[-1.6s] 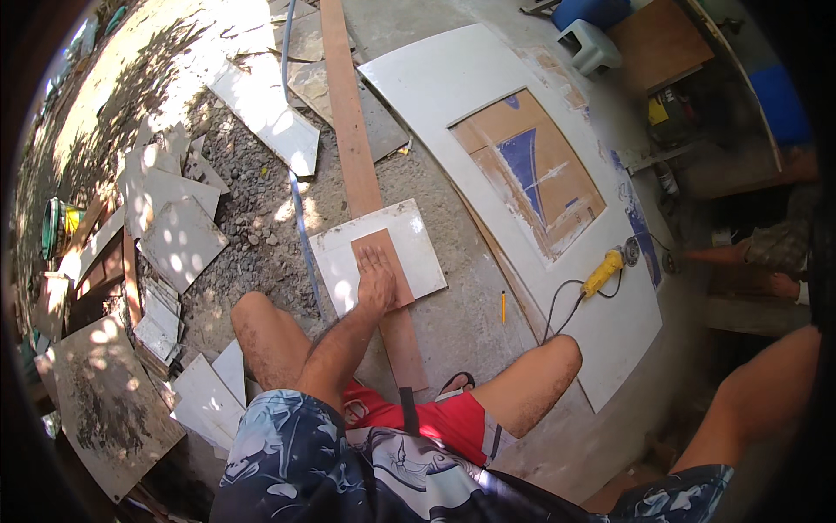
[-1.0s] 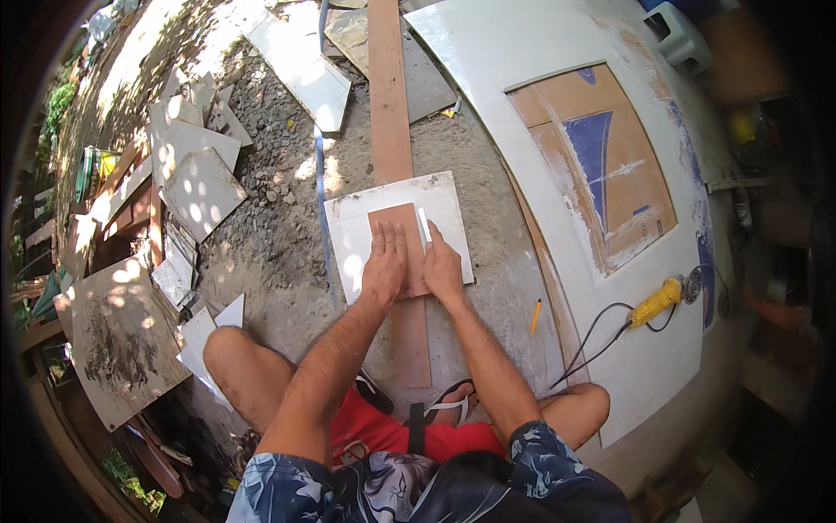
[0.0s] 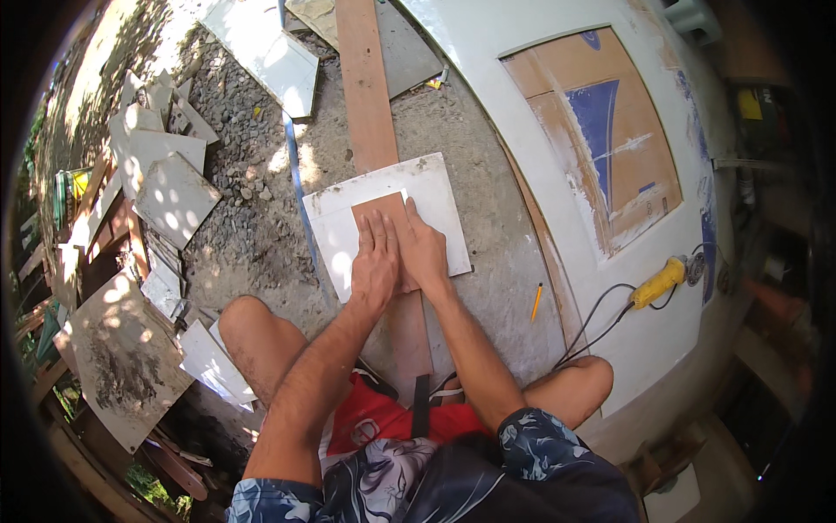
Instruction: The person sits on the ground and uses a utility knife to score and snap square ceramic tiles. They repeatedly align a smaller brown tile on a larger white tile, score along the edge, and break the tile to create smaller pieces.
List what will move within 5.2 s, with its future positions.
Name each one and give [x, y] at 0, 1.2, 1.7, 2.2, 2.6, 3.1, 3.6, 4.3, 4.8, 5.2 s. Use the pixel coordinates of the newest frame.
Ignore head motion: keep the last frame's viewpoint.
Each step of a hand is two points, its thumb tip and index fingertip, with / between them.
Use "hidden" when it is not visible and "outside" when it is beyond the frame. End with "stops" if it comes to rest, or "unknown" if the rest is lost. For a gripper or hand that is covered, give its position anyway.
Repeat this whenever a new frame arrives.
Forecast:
slim metal utility knife: [406, 203] [427, 274] [413, 225] [430, 289] [404, 207] [440, 327] [426, 282] [406, 202] [456, 253] [420, 188]
left hand: [397, 281]/[383, 221] [398, 284]/[382, 219] [398, 287]/[381, 216] [397, 287]/[380, 214] [397, 287]/[379, 216] [394, 287]/[377, 215] [392, 286]/[377, 215] [395, 285]/[380, 215] [396, 271]/[383, 214] [397, 256]/[391, 221]
right hand: [408, 231]/[412, 207] [432, 296]/[430, 269] [417, 257]/[419, 230] [437, 313]/[437, 287] [407, 239]/[412, 214] [444, 340]/[444, 313] [433, 307]/[432, 280] [409, 236]/[413, 211] [460, 275]/[460, 253] [434, 185]/[443, 185]

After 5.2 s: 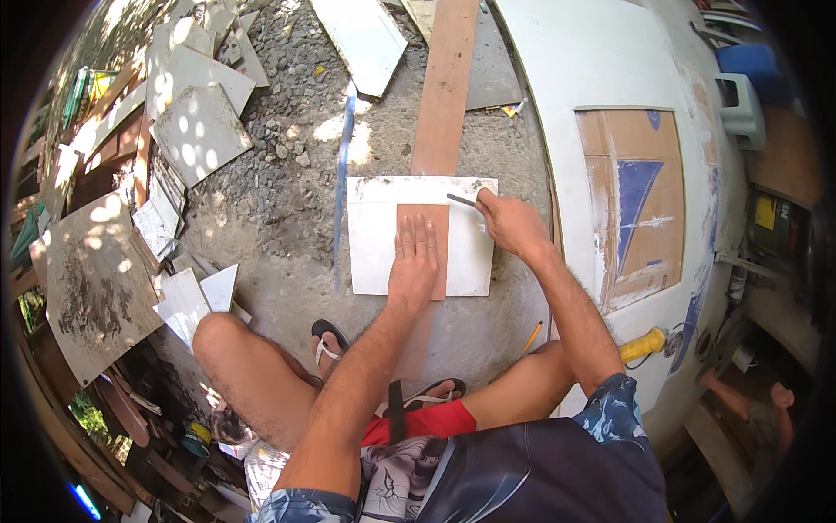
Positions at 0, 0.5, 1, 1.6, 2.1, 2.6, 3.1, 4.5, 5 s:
slim metal utility knife: [466, 203] [425, 202] [422, 204] [468, 201] [413, 202] [476, 198] [420, 186] [411, 183] [411, 212]
left hand: [420, 258]/[425, 224] [428, 262]/[433, 227] [430, 264]/[434, 228] [426, 260]/[430, 228] [425, 261]/[429, 227] [424, 260]/[428, 225] [439, 255]/[439, 221] [450, 251]/[446, 216] [448, 252]/[444, 217]
right hand: [482, 205]/[488, 207] [447, 204]/[452, 201] [446, 207]/[449, 204] [489, 204]/[491, 201] [438, 208]/[440, 203] [498, 204]/[497, 200] [430, 176]/[440, 173] [409, 178]/[414, 165] [411, 198]/[415, 189]

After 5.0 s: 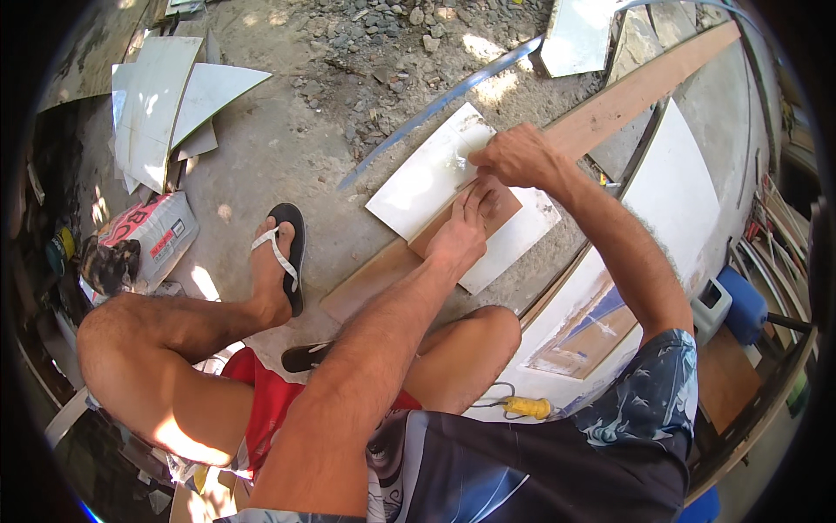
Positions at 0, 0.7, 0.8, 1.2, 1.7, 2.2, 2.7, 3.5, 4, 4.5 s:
slim metal utility knife: [475, 178] [495, 158] [478, 174] [515, 137] [485, 170] [459, 192] [444, 206] [448, 196] [479, 170] [425, 223]
left hand: [468, 234]/[488, 203] [470, 234]/[493, 203] [469, 235]/[491, 202] [470, 235]/[494, 204] [471, 235]/[490, 206] [479, 231]/[491, 205] [474, 242]/[486, 216] [476, 240]/[494, 211] [483, 235]/[500, 203] [471, 249]/[475, 234]
right hand: [487, 167]/[496, 163] [501, 153]/[510, 148] [488, 165]/[498, 161] [520, 130]/[530, 129] [490, 162]/[500, 157] [469, 184]/[474, 182] [461, 193]/[465, 188] [463, 182]/[470, 178] [494, 158]/[499, 154] [440, 209]/[440, 206]

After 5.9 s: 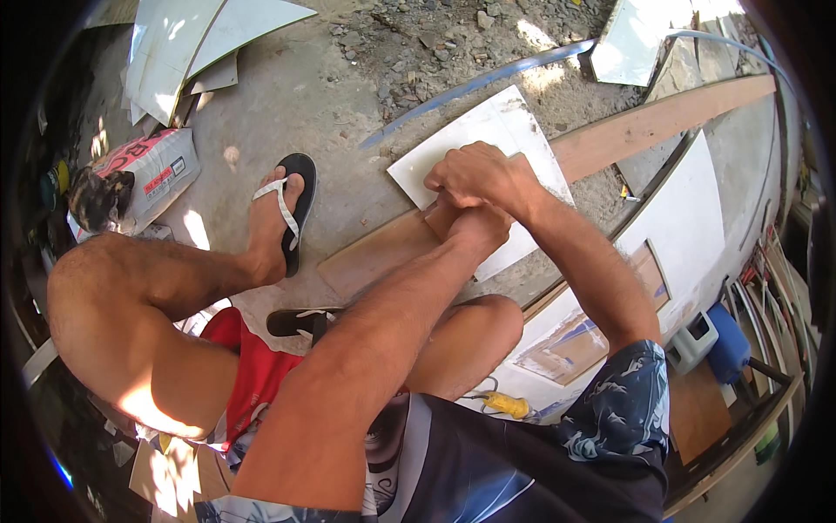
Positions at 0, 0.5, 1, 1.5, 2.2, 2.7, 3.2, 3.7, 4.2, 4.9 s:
white square tile: [483, 146] [483, 146] [483, 146] [483, 146] [492, 177] [492, 170] [497, 172] [497, 173] [490, 158] [495, 161]
small brown rectangular tile: [457, 216] [457, 216] [457, 216] [495, 200] [538, 285] [512, 238] [512, 230] [511, 222] [495, 207] [497, 212]
slim metal utility knife: [432, 205] [603, 80] [525, 244] [460, 192] [487, 292] hidden hidden hidden hidden hidden
left hand: [477, 237]/[482, 226] [485, 214]/[512, 189] [471, 199]/[504, 174] [478, 128]/[489, 95] [438, 107]/[432, 83] [450, 130]/[442, 112] [448, 141]/[448, 122] [455, 141]/[456, 120] [465, 128]/[457, 107] [455, 135]/[448, 90]
right hand: [456, 192]/[457, 190] [610, 72]/[626, 76] [513, 235]/[507, 243] [435, 195]/[485, 211] [525, 290]/[517, 272] [486, 237]/[529, 257] [497, 232]/[522, 239] [501, 229]/[521, 229] [486, 215]/[510, 218] [480, 221]/[510, 217]

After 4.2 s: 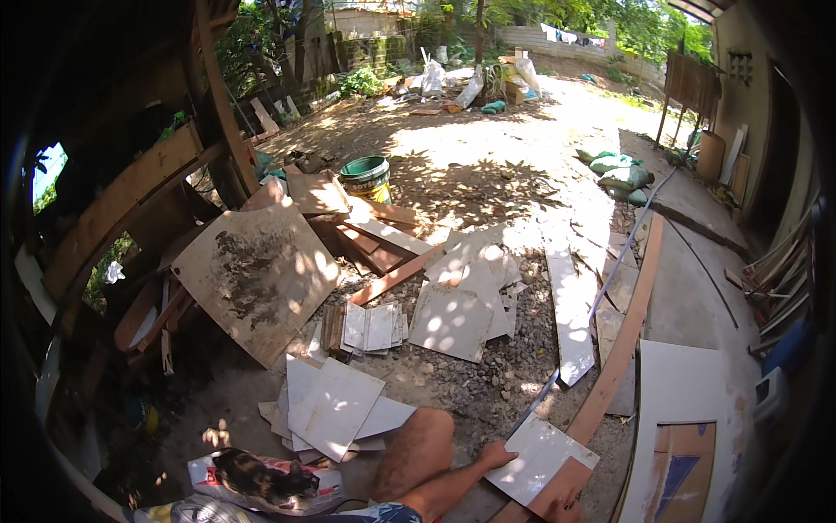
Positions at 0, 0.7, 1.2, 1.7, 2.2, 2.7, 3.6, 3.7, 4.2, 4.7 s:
slim metal utility knife: hidden hidden [563, 520] [541, 514] [545, 504] [539, 503] outside stops
left hand: [521, 455]/[512, 447] [517, 461]/[504, 440] [519, 503]/[550, 461] [512, 512]/[549, 481] [520, 507]/[553, 483] [519, 508]/[552, 484] [529, 518]/[554, 494] [531, 521]/[554, 495] outside/[553, 497] outside/[545, 499]
right hand: [557, 499]/[576, 492] [554, 501]/[573, 489] [552, 518]/[564, 512] [535, 519]/[540, 512] [535, 516]/[544, 511] [533, 517]/[541, 511] outside stops

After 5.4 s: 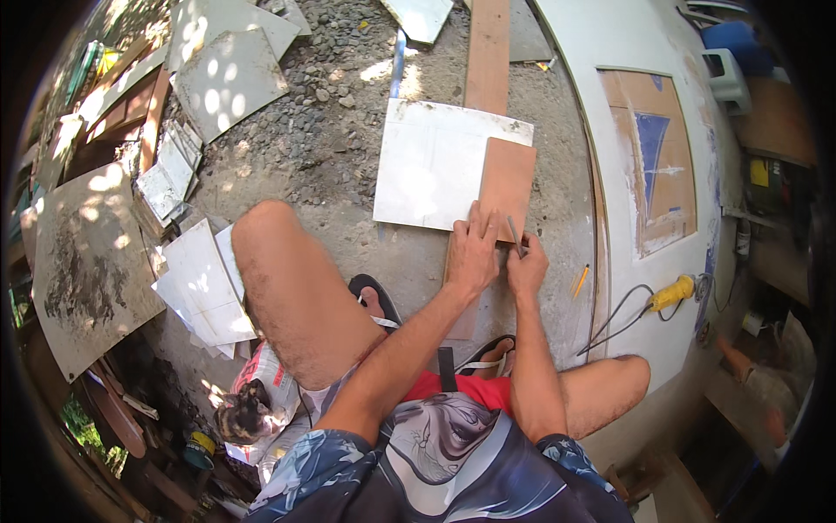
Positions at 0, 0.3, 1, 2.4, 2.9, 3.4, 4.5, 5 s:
white square tile: [452, 167] [448, 158] [450, 146] [187, 302] [202, 279] stops
small brown rectangular tile: [504, 188] [513, 188] [565, 238] [565, 235] [567, 244] [567, 249] [555, 236] [574, 236]
slim metal utility knife: [515, 237] [526, 229] [576, 251] [561, 234] [557, 232] [566, 239] [616, 293] [616, 293]
dirty white five-sided tile: [229, 82] [229, 82] [229, 82] [229, 82] [229, 86] [241, 91] [464, 181] [472, 186]
left hand: [493, 253]/[496, 213] [454, 193]/[439, 167] [383, 115]/[384, 128] [173, 275]/[169, 286] [215, 109]/[200, 115] [185, 107]/[196, 105] [467, 99]/[454, 106] [432, 106]/[404, 98]
right hand: [520, 247]/[526, 236] [522, 228]/[527, 230] [553, 253]/[572, 251] [542, 248]/[567, 247] [549, 263]/[576, 267] [543, 264]/[581, 264] [532, 255]/[568, 236] [569, 250]/[588, 237]

